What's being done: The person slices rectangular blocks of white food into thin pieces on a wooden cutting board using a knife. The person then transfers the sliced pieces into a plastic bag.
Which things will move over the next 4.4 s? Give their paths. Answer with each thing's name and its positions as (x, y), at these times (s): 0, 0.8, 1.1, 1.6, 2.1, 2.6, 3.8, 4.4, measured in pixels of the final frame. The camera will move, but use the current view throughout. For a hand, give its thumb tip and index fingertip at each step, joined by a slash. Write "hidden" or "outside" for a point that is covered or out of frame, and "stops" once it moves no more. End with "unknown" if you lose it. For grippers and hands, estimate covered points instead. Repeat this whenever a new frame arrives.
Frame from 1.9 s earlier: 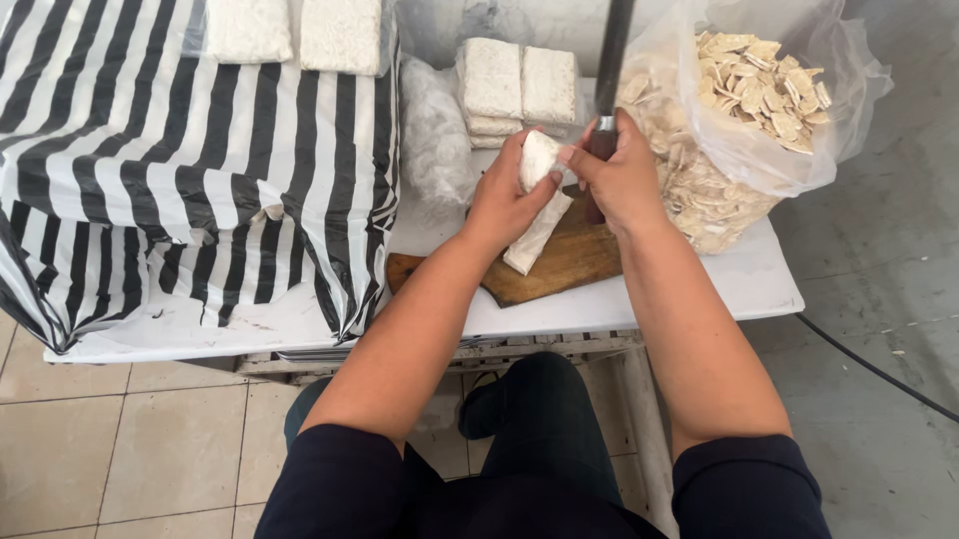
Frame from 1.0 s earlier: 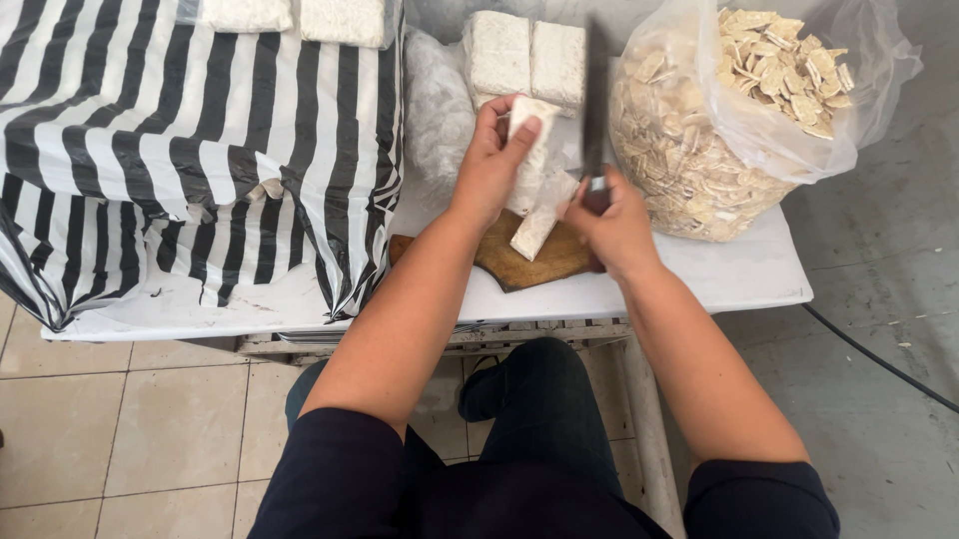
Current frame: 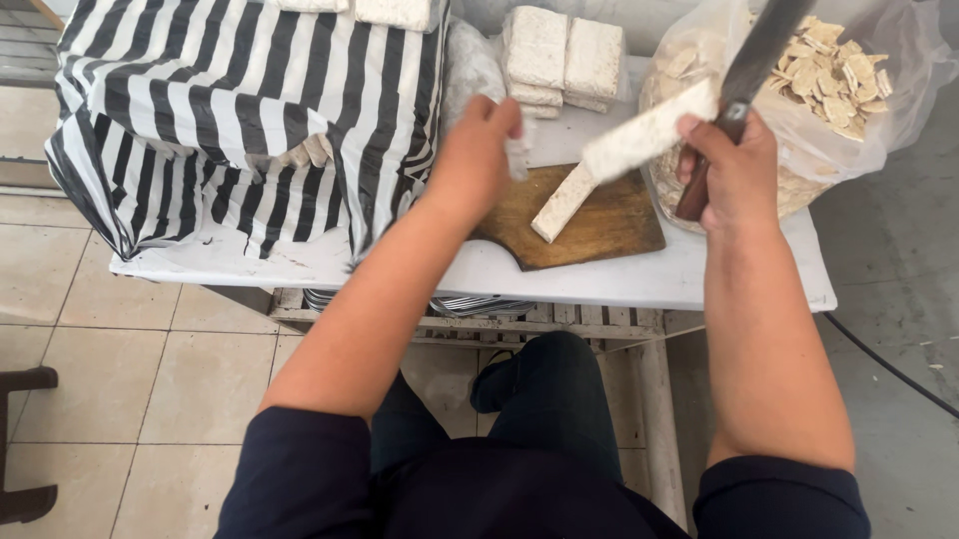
knife with dark handle: (743, 87) (579, 102) (505, 89) (528, 86) (555, 84) (550, 102) (661, 166) (659, 187)
white rectangular food block: (649, 132) (590, 224) (595, 215) stops
white rectangular food block: (565, 202) (565, 202) (565, 202) (565, 202) (565, 202) (565, 202) (565, 202) (561, 176)
clear plastic wrapper: (515, 150) (477, 145) (492, 165) (494, 133) (513, 122) (520, 140) hidden hidden
clear bag of crumpled wrappers: (472, 78) (472, 78) (472, 78) (476, 89) (483, 86) (482, 94) (483, 107) (483, 107)
left hand: (500, 157)/(511, 131) (482, 145)/(477, 127) (487, 189)/(479, 161) (497, 159)/(491, 153) (504, 145)/(502, 129) (515, 141)/(496, 145) (549, 193)/(563, 175) (538, 189)/(550, 157)
right hand: (683, 121)/(704, 115) (553, 178)/(564, 146) (505, 149)/(510, 133) (517, 140)/(514, 112) (531, 129)/(543, 119) (526, 149)/(535, 141) (631, 208)/(640, 194) (630, 230)/(636, 214)

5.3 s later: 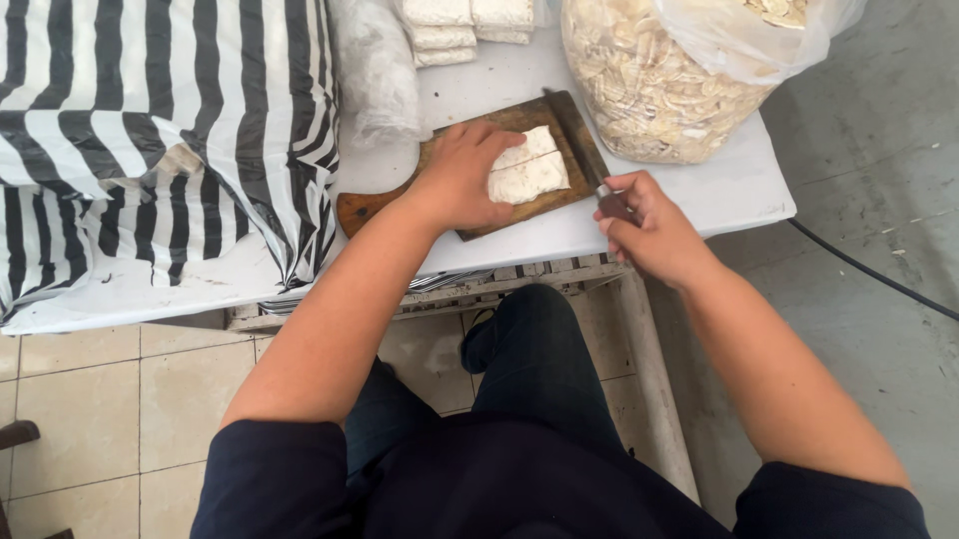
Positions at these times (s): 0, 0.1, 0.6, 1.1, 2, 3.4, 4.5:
knife with dark handle: (590, 165) (579, 173) (567, 163) (567, 161) (567, 179) (563, 174) (556, 172)
white rectangular food block: (518, 148) (519, 147) (518, 141) (502, 145) (483, 146) (474, 145) (467, 145)
left hand: (505, 214)/(519, 139) (509, 211)/(516, 140) (518, 201)/(515, 136) (542, 180)/(536, 140) (540, 173)/(536, 147) (538, 172)/(531, 145) (535, 170)/(529, 143)
right hand: (604, 224)/(606, 185) (599, 231)/(599, 191) (583, 226)/(582, 187) (585, 212)/(587, 190) (591, 227)/(586, 206) (589, 220)/(583, 200) (582, 215)/(577, 197)

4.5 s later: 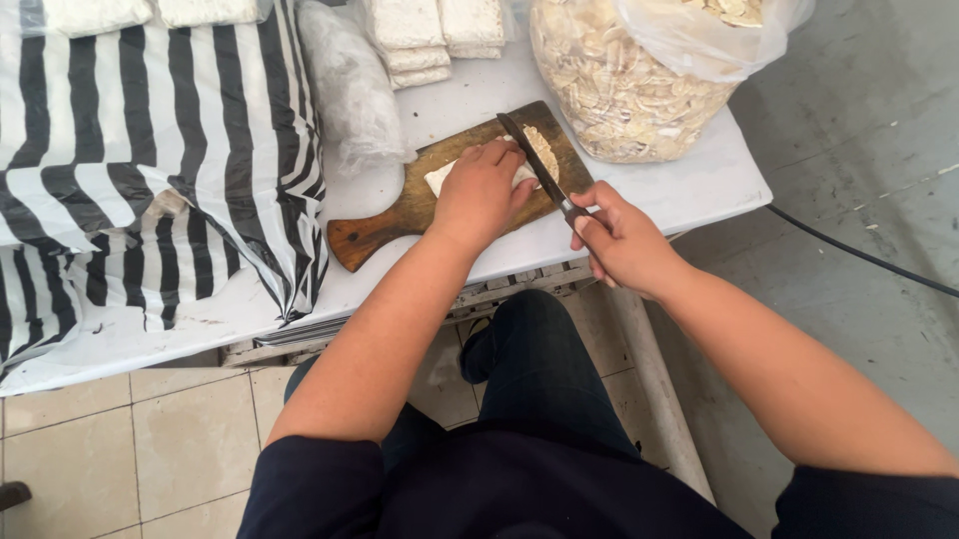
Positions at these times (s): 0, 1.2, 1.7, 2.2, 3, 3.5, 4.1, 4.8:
knife with dark handle: (550, 184) (534, 171) (549, 184) (534, 171) (537, 183) (544, 177) (526, 169) (534, 184)
right hand: (579, 224)/(571, 207) (560, 211)/(554, 196) (583, 225)/(573, 206) (558, 213)/(551, 195) (565, 223)/(557, 206) (577, 217)/(568, 199) (555, 206)/(547, 188) (563, 223)/(556, 205)

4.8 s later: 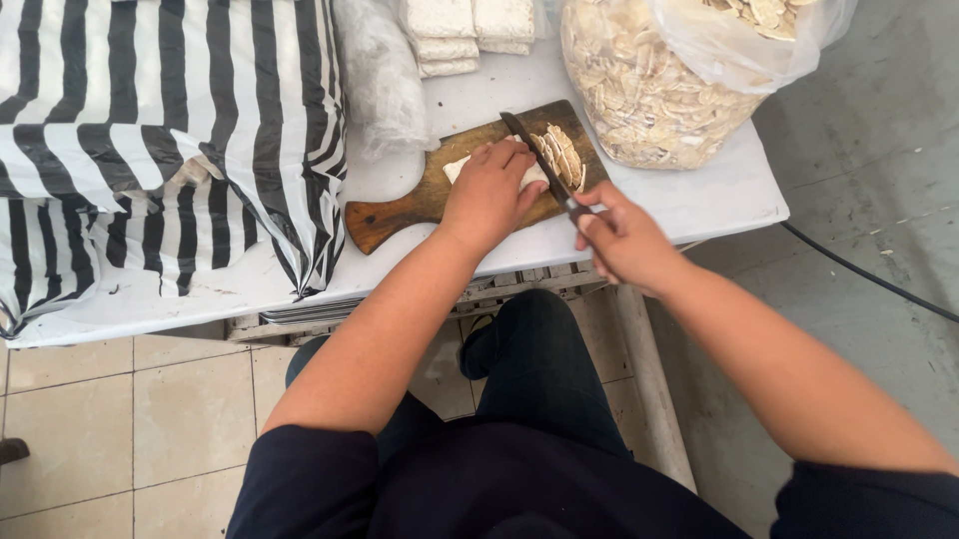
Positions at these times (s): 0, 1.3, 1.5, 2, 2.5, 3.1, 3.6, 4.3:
knife with dark handle: (556, 183) (549, 165) (558, 174) (540, 175) (555, 179) (539, 168) (553, 188) (553, 175)
right hand: (582, 223)/(576, 206) (572, 201)/(566, 184) (589, 216)/(580, 197) (564, 215)/(558, 196) (588, 219)/(580, 201) (567, 207)/(559, 188) (590, 230)/(579, 211) (586, 217)/(578, 198)

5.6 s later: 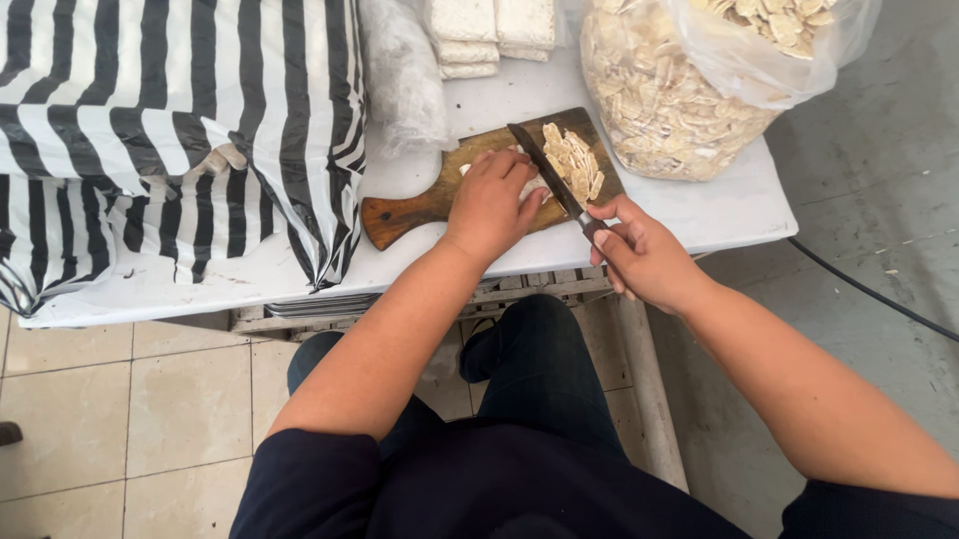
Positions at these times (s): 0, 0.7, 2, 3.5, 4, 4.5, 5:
knife with dark handle: (563, 193) (552, 187) (546, 187) (556, 178) (560, 198) (554, 175) (564, 204)
white rectangular food block: (484, 162) (483, 163) hidden (506, 159) stops
right hand: (596, 238)/(586, 219) (579, 226)/(572, 207) (572, 230)/(563, 209) (586, 216)/(573, 195) (593, 243)/(578, 221) (581, 212)/(568, 190) (599, 247)/(584, 227)

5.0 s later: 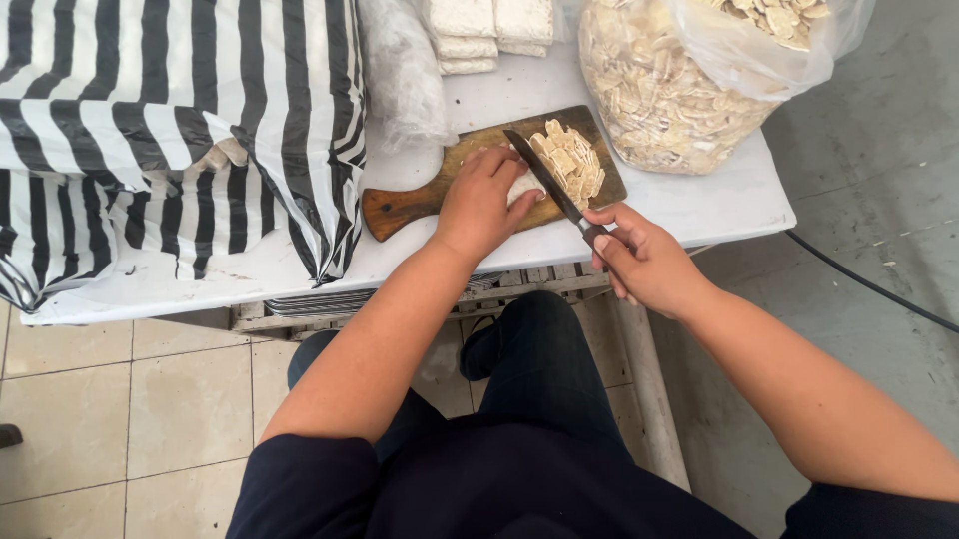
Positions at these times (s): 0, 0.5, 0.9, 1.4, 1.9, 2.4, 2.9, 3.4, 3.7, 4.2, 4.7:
knife with dark handle: (563, 199) (548, 169) (561, 197) (545, 174) (557, 197) (540, 172) (560, 200) (543, 176) (553, 192) (536, 175) (554, 199)
right hand: (598, 243)/(583, 222) (576, 207)/(563, 186) (600, 241)/(585, 220) (572, 212)/(559, 191) (595, 241)/(580, 218) (567, 211)/(554, 189) (598, 243)/(582, 221) (570, 215)/(558, 193) (588, 234)/(574, 211) (561, 210)/(549, 188) (590, 243)/(575, 222)

